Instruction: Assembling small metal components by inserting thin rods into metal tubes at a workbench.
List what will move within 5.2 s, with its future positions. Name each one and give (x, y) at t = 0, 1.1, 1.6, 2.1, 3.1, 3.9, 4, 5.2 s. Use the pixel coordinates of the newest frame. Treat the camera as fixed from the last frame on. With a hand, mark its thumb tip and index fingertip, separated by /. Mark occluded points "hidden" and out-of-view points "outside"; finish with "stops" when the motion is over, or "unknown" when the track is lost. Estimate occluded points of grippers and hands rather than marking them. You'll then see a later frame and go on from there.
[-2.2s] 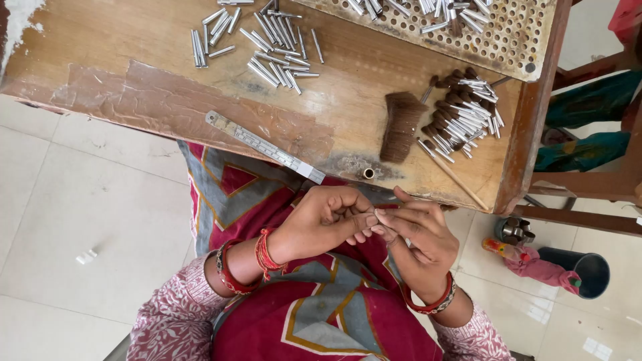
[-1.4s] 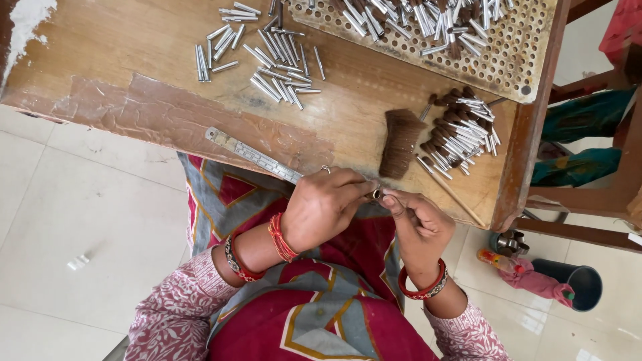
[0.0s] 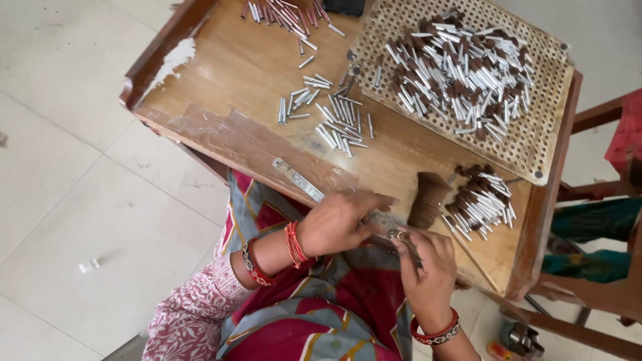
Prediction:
small brass cylindrical mould: (399, 236) (400, 233) (399, 230) (395, 229) (392, 223) stops
small tuft of brown bristles: (399, 236) (398, 233) (397, 232) (393, 231) (406, 242) (393, 254) (401, 258) (398, 258)
left hand: (377, 231)/(393, 200) (327, 158)/(328, 150) (386, 243)/(386, 220) (387, 238)/(387, 226) (391, 257)/(386, 236) (387, 257)/(391, 260) (386, 257)/(388, 260) (347, 174)/(347, 170)
right hand: (398, 242)/(404, 231) (393, 239)/(401, 233) (396, 243)/(400, 225) (394, 247)/(397, 226) (416, 247)/(416, 240) (403, 265)/(405, 254) (418, 263)/(420, 253) (408, 260)/(408, 249)

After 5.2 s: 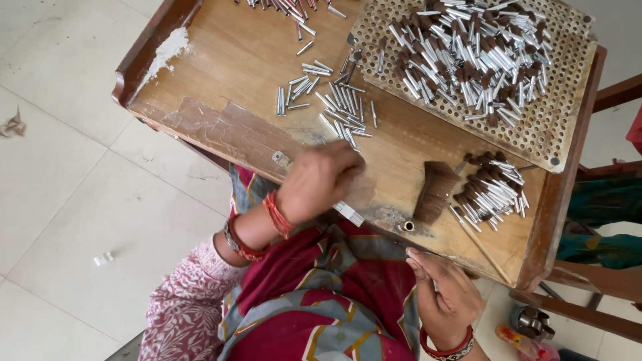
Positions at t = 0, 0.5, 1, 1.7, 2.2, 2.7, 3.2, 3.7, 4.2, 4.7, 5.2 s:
left hand: (354, 171)/(354, 168) (294, 131)/(303, 126) (350, 181)/(375, 175) (381, 238)/(386, 229) (385, 242)/(388, 242) (383, 248)/(387, 243) (384, 241)/(386, 237) (383, 243)/(383, 239) (381, 244)/(381, 237) (383, 245)/(385, 244) (383, 246)/(383, 239)
right hand: (417, 259)/(417, 247) (400, 278)/(399, 264) (389, 274)/(388, 263) (411, 258)/(414, 254) (408, 257)/(411, 252) (402, 266)/(406, 261) (409, 258)/(413, 246) (402, 263)/(406, 244) (400, 273)/(417, 241) (406, 271)/(409, 254) (391, 273)/(410, 249)

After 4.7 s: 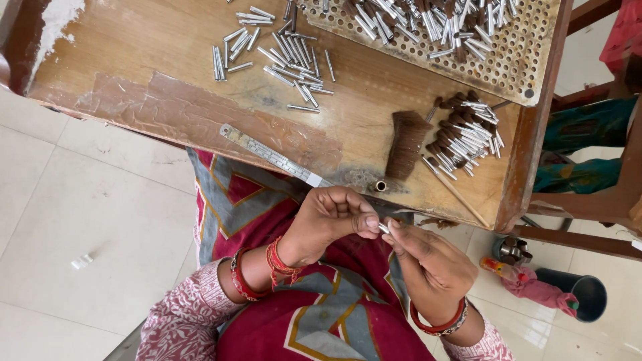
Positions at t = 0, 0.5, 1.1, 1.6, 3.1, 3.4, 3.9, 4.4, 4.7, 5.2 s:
small tuft of brown bristles: (390, 232) (393, 225) (392, 228) hidden (391, 203) (387, 207) (381, 214) (374, 221) (358, 209) (333, 189)
silver metal tube: (383, 228) (383, 220) (380, 218) (352, 173) (383, 204) (385, 204) (386, 210) (371, 219) (352, 202) (341, 197)
left hand: (368, 216)/(370, 214) (368, 217)/(367, 209) (378, 228)/(382, 207) (349, 178)/(353, 170) (378, 215)/(377, 200) (382, 219)/(377, 207) (381, 222)/(382, 209) (355, 237)/(364, 232) (305, 194)/(309, 175) (292, 192)/(306, 170)
right hand: (395, 240)/(396, 223) (379, 243)/(396, 217) (391, 232)/(400, 224) (446, 205)/(457, 191) (396, 210)/(400, 196) (387, 211)/(391, 202) (395, 212)/(398, 207) (376, 221)/(379, 218) (357, 215)/(357, 200) (347, 207)/(346, 193)

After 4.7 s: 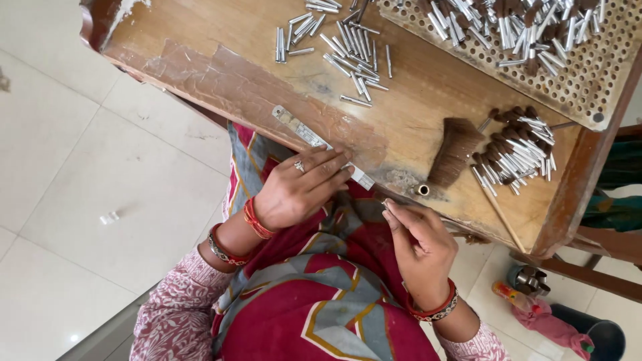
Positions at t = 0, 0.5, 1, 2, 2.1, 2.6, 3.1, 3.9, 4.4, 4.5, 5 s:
small tuft of brown bristles: (390, 211) (367, 188) (402, 189) hidden hidden hidden hidden hidden hidden hidden hidden
silver metal tube: (385, 204) (374, 197) (411, 196) hidden hidden hidden hidden hidden hidden hidden hidden
small tuft of brown bristles: hidden hidden hidden (447, 189) (445, 190) (449, 194) (441, 196) (423, 214) (432, 230) (426, 234) (441, 232)
left hand: (340, 188)/(349, 170) (326, 185)/(346, 165) (348, 188)/(352, 160) (449, 178)/(485, 131) (449, 181)/(495, 121) (443, 179)/(483, 126) (448, 170)/(494, 116) (412, 222)/(412, 203) (419, 232)/(420, 227) (419, 234)/(420, 231) (420, 222)/(416, 222)
right hand: (388, 217)/(391, 203) (378, 208)/(380, 193) (414, 210)/(418, 195) (468, 216)/(451, 196) (455, 210)/(455, 194) (455, 205)/(452, 195) (450, 210)/(452, 199) (433, 225)/(437, 215) (431, 239)/(436, 227) (425, 247)/(443, 223) (447, 237)/(449, 228)

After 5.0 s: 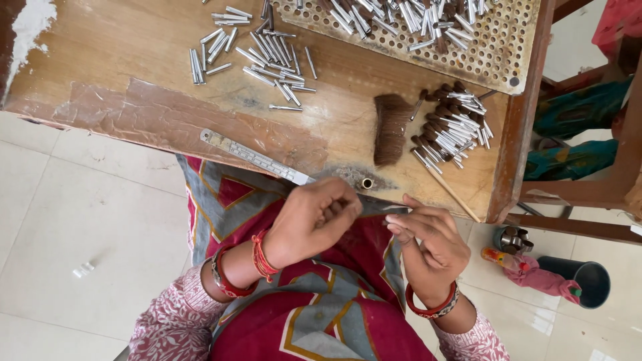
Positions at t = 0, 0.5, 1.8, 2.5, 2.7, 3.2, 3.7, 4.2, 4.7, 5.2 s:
small brass cylindrical mould: (367, 183) (376, 196) (376, 197) (377, 192) (377, 189) (375, 185) (371, 182) (370, 181) (369, 189) (371, 179)
small tuft of brown bristles: (384, 223) (381, 196) (374, 200) (375, 196) (374, 193) (373, 189) (370, 183) (369, 182) (383, 179) (363, 204)
left hand: (362, 216)/(360, 217) (365, 201)/(370, 188) (362, 208)/(374, 156) (284, 122)/(280, 122) (301, 136)/(295, 128) (371, 210)/(360, 190) (364, 198)/(358, 186) (356, 191)/(356, 182) (362, 213)/(354, 189) (351, 199)/(368, 210)
right hand: (392, 226)/(390, 217) (391, 200)/(391, 193) (374, 209)/(380, 193) (369, 204)/(375, 191) (368, 202)/(375, 191) (378, 201)/(379, 185) (375, 196)/(380, 181) (370, 191)/(372, 174) (388, 185)/(385, 177) (379, 209)/(377, 199)

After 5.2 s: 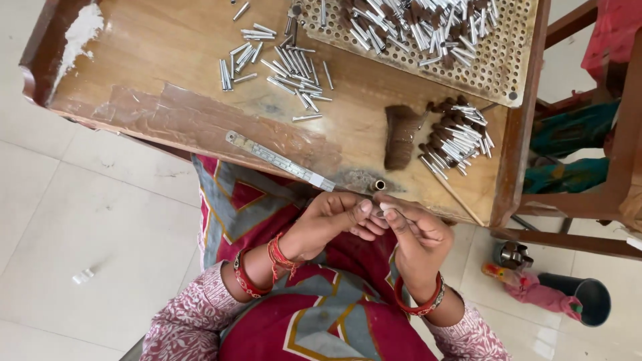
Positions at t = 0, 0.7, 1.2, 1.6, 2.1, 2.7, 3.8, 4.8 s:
small tuft of brown bristles: (376, 211) (379, 218) (375, 229) (374, 230) (379, 224) (391, 225) (384, 232) (386, 231)
silver metal tube: hidden hidden hidden hidden hidden (367, 174) (378, 230) (380, 228)
left hand: (365, 206)/(380, 217) (371, 219)/(374, 225) (371, 225)/(373, 226) (370, 227)/(374, 230) (317, 141)/(319, 137) (361, 182)/(359, 170) (368, 217)/(369, 215) (368, 222)/(370, 216)
right hand: (392, 216)/(389, 206) (390, 226)/(388, 215) (382, 240)/(386, 214) (384, 243)/(380, 228) (397, 236)/(395, 225) (401, 232)/(398, 218) (391, 233)/(394, 225) (387, 238)/(390, 219)

